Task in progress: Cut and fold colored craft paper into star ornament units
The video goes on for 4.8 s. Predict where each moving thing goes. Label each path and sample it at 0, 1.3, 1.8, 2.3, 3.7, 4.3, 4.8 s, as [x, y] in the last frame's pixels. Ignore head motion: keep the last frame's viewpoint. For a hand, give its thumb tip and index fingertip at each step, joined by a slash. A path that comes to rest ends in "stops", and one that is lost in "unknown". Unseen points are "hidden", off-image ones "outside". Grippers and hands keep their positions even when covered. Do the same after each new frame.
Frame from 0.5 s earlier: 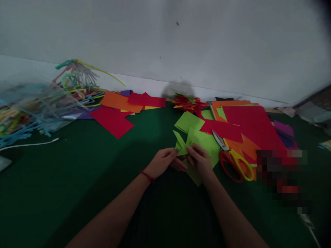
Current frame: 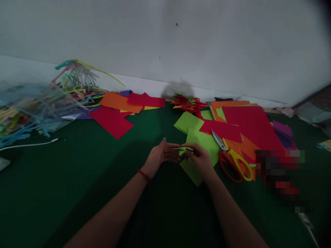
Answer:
left hand: [169, 141]/[179, 147] [174, 146]/[174, 147] [176, 149]/[177, 147] [176, 149]/[174, 149] [180, 152]/[181, 153] [180, 153]/[181, 149] [182, 154]/[184, 155]
right hand: [184, 151]/[182, 147] [182, 157]/[176, 153] [181, 160]/[176, 159] [181, 154]/[181, 152] [186, 148]/[190, 149] stops

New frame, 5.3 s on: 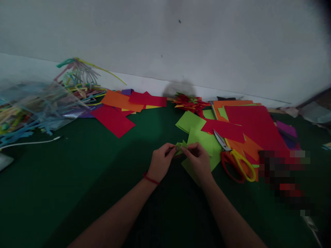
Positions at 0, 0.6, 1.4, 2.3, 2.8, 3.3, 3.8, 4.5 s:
left hand: [178, 148]/[180, 150] [178, 149]/[179, 153] [178, 150]/[178, 153] [184, 155]/[182, 153] [184, 154]/[182, 155] [182, 152]/[181, 153] stops
right hand: [183, 149]/[188, 150] [184, 148]/[188, 150] [183, 148]/[186, 150] [185, 147]/[190, 150] [184, 148]/[189, 151] [182, 150]/[181, 144] [182, 149]/[182, 152] [186, 146]/[188, 153]

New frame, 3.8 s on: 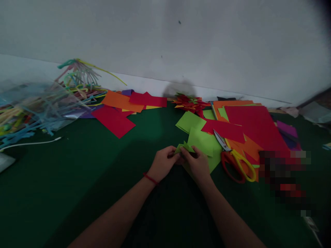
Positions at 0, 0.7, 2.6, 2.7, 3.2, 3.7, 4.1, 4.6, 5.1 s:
folded lime-green paper star unit: [183, 148] [184, 148] [175, 145] stops
left hand: [182, 155]/[182, 155] [182, 152]/[183, 155] [157, 142]/[154, 135] stops

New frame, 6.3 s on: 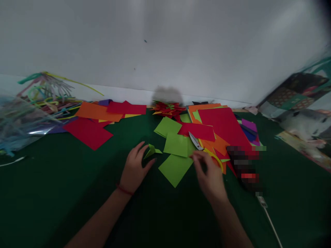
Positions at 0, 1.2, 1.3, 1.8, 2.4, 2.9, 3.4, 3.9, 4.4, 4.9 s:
folded lime-green paper star unit: [152, 150] [157, 151] [159, 151] [159, 151] [157, 157] stops
left hand: [151, 158]/[149, 146] [152, 159]/[150, 154] [153, 159]/[151, 154] [153, 155]/[155, 155] [153, 157]/[155, 159] [154, 158]/[154, 163] [156, 163]/[157, 162] [156, 162]/[157, 162] [157, 163]/[156, 163] [155, 162]/[154, 164]
right hand: [198, 159]/[194, 155] [157, 155]/[160, 148] [158, 154]/[160, 146] [158, 153]/[162, 146] [156, 163]/[155, 160] [156, 160]/[159, 161] [158, 159]/[160, 160] [156, 159]/[160, 156] stops

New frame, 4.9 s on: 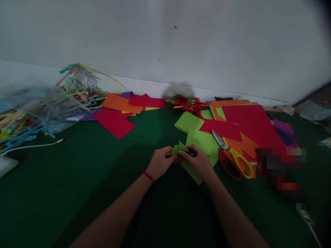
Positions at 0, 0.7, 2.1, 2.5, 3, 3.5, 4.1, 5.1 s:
folded lime-green paper star unit: [179, 149] [180, 149] [184, 154] [156, 130] stops
lime-green paper square: [199, 141] [199, 141] [199, 141] [199, 141] [200, 139] [179, 150] [180, 145] [178, 145]
left hand: [179, 156]/[178, 158] [180, 156]/[179, 158] [182, 157]/[182, 160] [158, 135]/[153, 127] [189, 140]/[187, 140] [166, 147]/[167, 146] [169, 148]/[171, 148] [169, 149]/[174, 158]
right hand: [180, 152]/[183, 151] [181, 152]/[185, 156] [186, 148]/[186, 154] [210, 139]/[204, 139] [213, 144]/[210, 138] [186, 159]/[183, 147] [183, 148]/[186, 160] [191, 143]/[189, 147]

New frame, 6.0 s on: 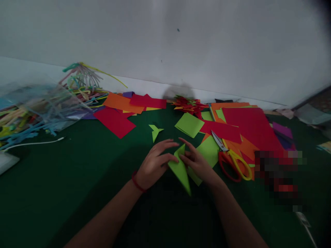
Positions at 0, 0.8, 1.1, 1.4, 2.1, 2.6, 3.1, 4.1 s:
lime-green paper square: [180, 169] [175, 161] [176, 162] [175, 160] stops
left hand: [171, 159]/[178, 160] [171, 168]/[175, 167] [172, 170]/[178, 163] [170, 166]/[172, 166] [168, 159]/[167, 162] [168, 159]/[169, 160] [170, 161]/[172, 158] [164, 162]/[172, 154]
right hand: [183, 155]/[181, 138] [187, 160]/[179, 154] [186, 170]/[177, 160] [180, 166]/[179, 166] [179, 162]/[182, 164] [180, 161]/[182, 164] [179, 162]/[182, 163] [184, 163]/[182, 161]

